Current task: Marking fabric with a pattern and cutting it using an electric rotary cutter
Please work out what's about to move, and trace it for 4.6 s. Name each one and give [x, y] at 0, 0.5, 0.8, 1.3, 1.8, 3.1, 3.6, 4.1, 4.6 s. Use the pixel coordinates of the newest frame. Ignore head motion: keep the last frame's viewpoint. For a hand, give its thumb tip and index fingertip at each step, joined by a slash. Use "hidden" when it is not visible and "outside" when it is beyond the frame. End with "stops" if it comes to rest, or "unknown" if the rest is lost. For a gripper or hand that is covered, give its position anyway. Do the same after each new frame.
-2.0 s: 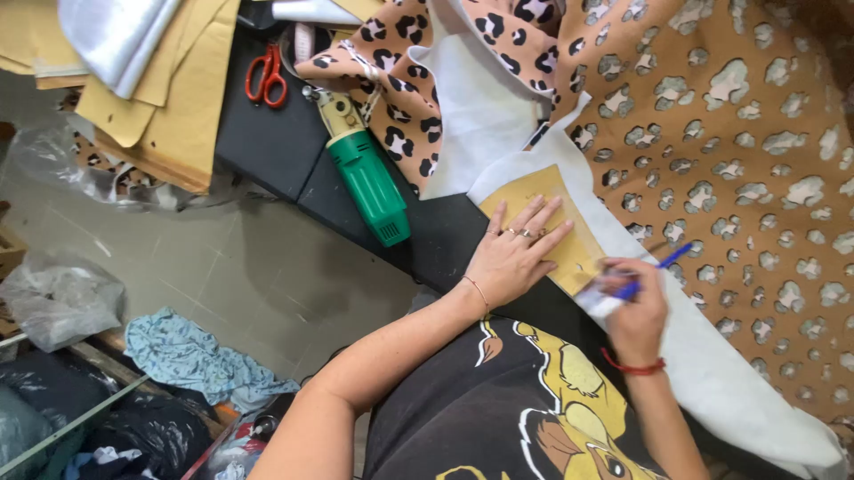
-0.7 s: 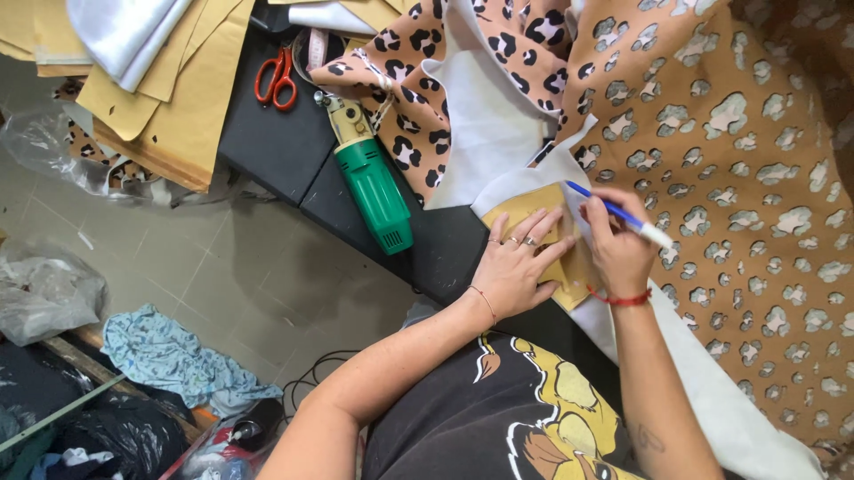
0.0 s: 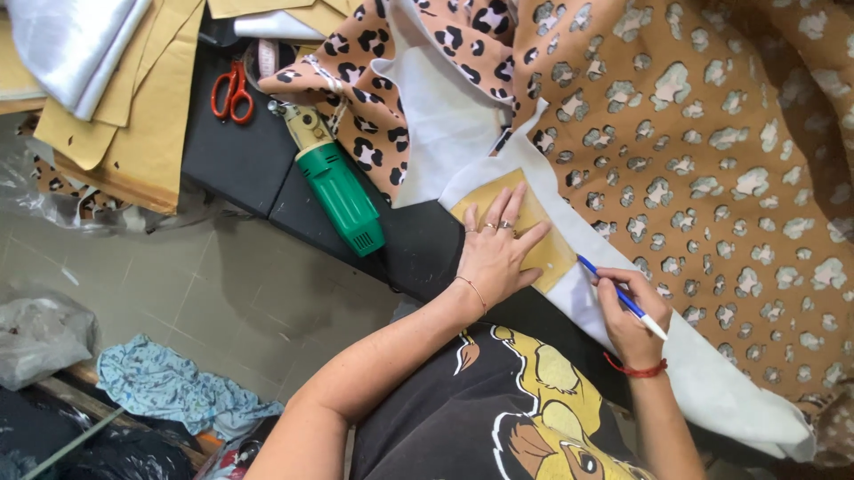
blue pen with white cap: [622, 296] [611, 301] [625, 297] [629, 287] [625, 293] [618, 299] [563, 317] [670, 255] [657, 247]
small tan paper sleeve pattern: [515, 229] [518, 228] [516, 225] [516, 226] [517, 224] [510, 218] [510, 221] [511, 220] [211, 137]
left hand: [536, 273]/[543, 225] [555, 288]/[558, 226] [554, 286]/[558, 225] [557, 278]/[557, 227] [559, 276]/[558, 228] [552, 282]/[560, 219] [552, 271]/[562, 220] [508, 258]/[534, 232] [179, 188]/[152, 192]
right hand: [603, 278]/[598, 270] [599, 283]/[595, 268] [615, 281]/[611, 258] [602, 266]/[598, 262] [602, 271]/[598, 270] [601, 273]/[602, 269] [554, 301]/[562, 294] [658, 286]/[674, 293] [474, 295]/[475, 290]

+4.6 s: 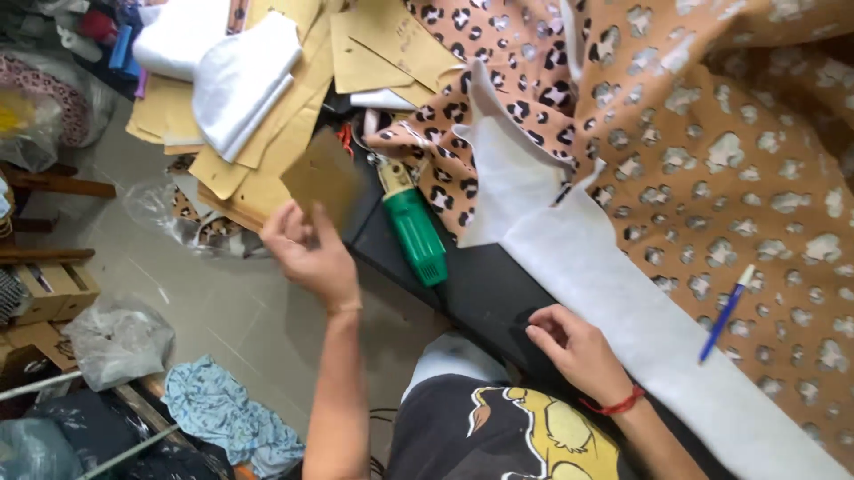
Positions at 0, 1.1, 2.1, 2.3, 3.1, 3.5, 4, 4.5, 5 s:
small tan paper sleeve pattern: [324, 180] [288, 123] stops
green electric rotary cutter: [411, 224] [425, 244] [570, 412] [583, 393] [694, 386] [694, 355] [662, 306] [630, 262] [661, 267]
leopard-print fabric strip with white backing: [467, 163] [483, 149] [466, 162] stops
left hand: [313, 208]/[294, 210] [436, 102]/[460, 86] [556, 340]/[585, 323] [559, 336]/[587, 319] [558, 340]/[581, 329] [561, 338]/[579, 330] [559, 340]/[583, 327] [556, 341]/[580, 327] [572, 369]/[618, 351]
right hand: [530, 330]/[531, 327] [414, 281]/[438, 234] [560, 379]/[577, 399] [557, 350]/[591, 376] [668, 402]/[694, 366] [671, 372]/[687, 334] [631, 316]/[654, 281] [605, 272]/[629, 239] [623, 286]/[658, 248]

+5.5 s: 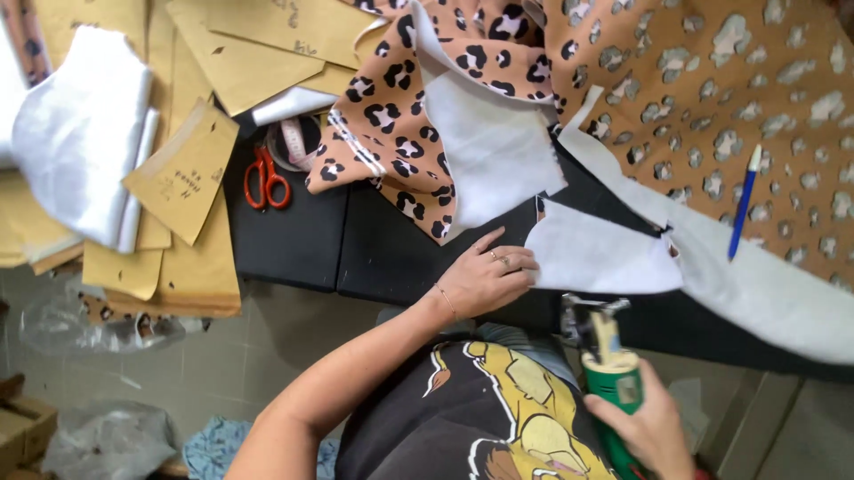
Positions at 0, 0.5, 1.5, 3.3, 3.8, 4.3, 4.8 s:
green electric rotary cutter: [611, 380] [551, 371] [543, 318] hidden hidden hidden hidden
white folded fabric sleeve piece: [603, 253] [588, 255] [594, 252] [525, 254] [458, 187] [304, 202] [71, 225]
white folded fabric sleeve piece: [291, 105] [291, 105] [291, 105] [291, 105] [287, 86] [65, 140] [168, 232]
left hand: [534, 279]/[527, 280] [512, 279]/[515, 281] [522, 257]/[524, 239] [477, 290]/[479, 264] [229, 84]/[242, 87] outside [85, 161]/[113, 154]
right hand: [589, 398]/[613, 364] [528, 366]/[556, 358] [521, 304]/[540, 309] [560, 240]/[547, 206] [450, 202]/[475, 174] unknown

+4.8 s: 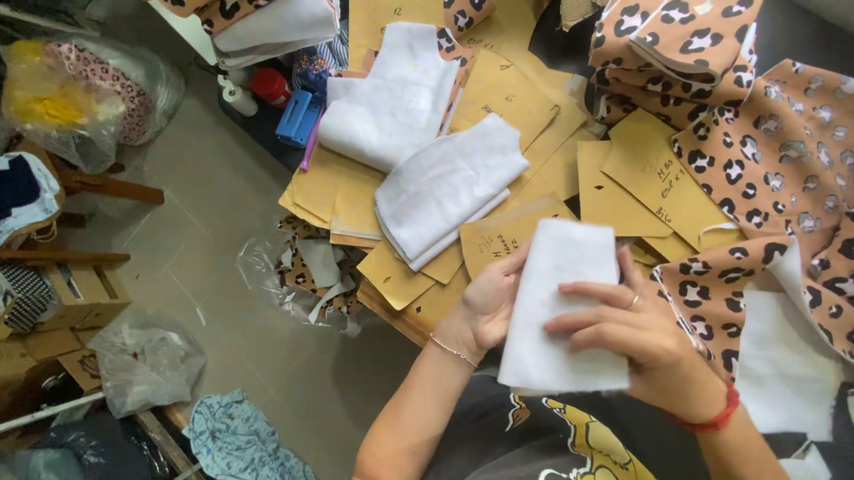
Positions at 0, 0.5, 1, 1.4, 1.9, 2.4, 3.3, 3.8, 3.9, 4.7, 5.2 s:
small tan paper sleeve pattern: [504, 237] [504, 237] [504, 237] [504, 237] [504, 237] [504, 237] [504, 237] [504, 237] [504, 237] [612, 251] [702, 264]
white folded fabric sleeve piece: [567, 307] [576, 311] [619, 377] [611, 368] [602, 366] [609, 374] [609, 378] [467, 171] [480, 171] [558, 217] [558, 217]
white folded fabric sleeve piece: [560, 320] [572, 324] [604, 383] [595, 373] [590, 370] [596, 377] [596, 379] [459, 180] [467, 180] hidden hidden
left hand: [534, 240]/[582, 257] [554, 259]/[597, 284] [598, 376]/[620, 339] [541, 373]/[556, 370] [546, 355]/[539, 350] [546, 363]/[541, 360] [558, 369]/[550, 357] [433, 219]/[404, 176] [441, 229]/[426, 185] [623, 214]/[616, 196] [682, 229]/[679, 233]
right hand: [585, 356]/[585, 354] [590, 354]/[591, 371] [645, 363]/[663, 319] [673, 436]/[645, 424] [641, 412]/[663, 397] [649, 417]/[668, 418] [634, 423]/[652, 414] [617, 397]/[622, 381] [625, 406]/[630, 389] outside/[730, 462] outside/[766, 479]

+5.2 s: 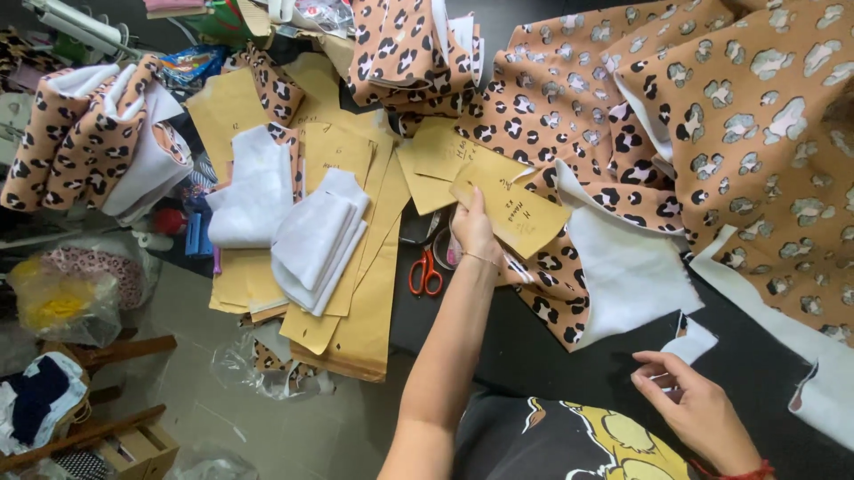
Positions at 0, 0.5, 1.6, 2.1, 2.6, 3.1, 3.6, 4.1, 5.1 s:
small tan paper sleeve pattern: [511, 208] [423, 206] hidden hidden [846, 456] hidden hidden hidden hidden
leopard-print fabric strip with white backing: [594, 264] [594, 264] [665, 271] [645, 297] stops
bunch of tan paper patterns: [440, 163] [458, 188] hidden hidden [788, 404] outside outside outside outside
large tan paper sleeve pattern: hidden [515, 179] [515, 179] [516, 194] [484, 205] outside outside outside outside
left hand: [476, 189]/[482, 192] [403, 254]/[404, 254] [664, 322]/[683, 280] [518, 225]/[530, 198] [423, 212]/[408, 191] outside outside outside outside
right hand: [637, 379]/[632, 362] [658, 383]/[687, 318] unknown

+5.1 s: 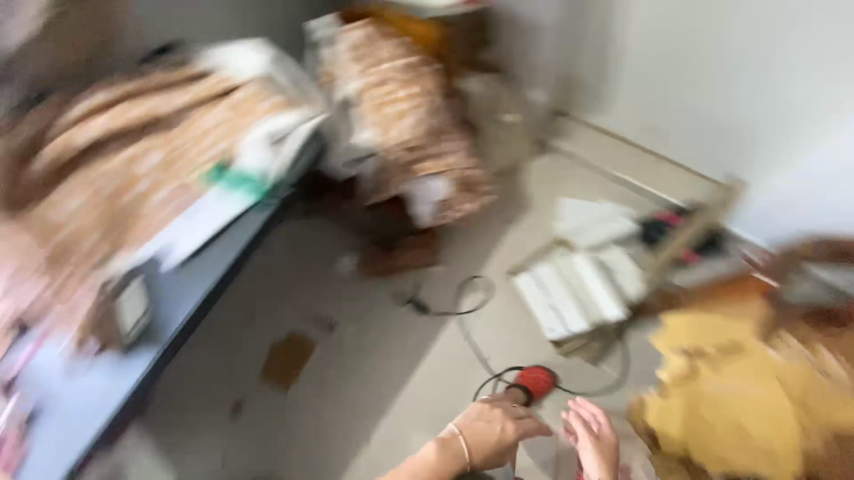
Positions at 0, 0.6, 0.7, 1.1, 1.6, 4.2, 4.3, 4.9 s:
leopard-print fabric strip with white backing: [84, 308] [84, 308] [84, 308] [57, 312] [2, 359] [168, 282] [108, 292] outside
left hand: [513, 448]/[543, 432] outside [137, 478]/[149, 464] [46, 344]/[19, 320] outside [27, 396]/[20, 388] [19, 394]/[3, 385] outside
right hand: [572, 414]/[576, 401] [345, 404]/[345, 396] [296, 392]/[297, 387] [82, 333]/[80, 330] [92, 268]/[89, 269] [266, 187]/[269, 185] [184, 218]/[185, 214] [31, 387]/[7, 367]

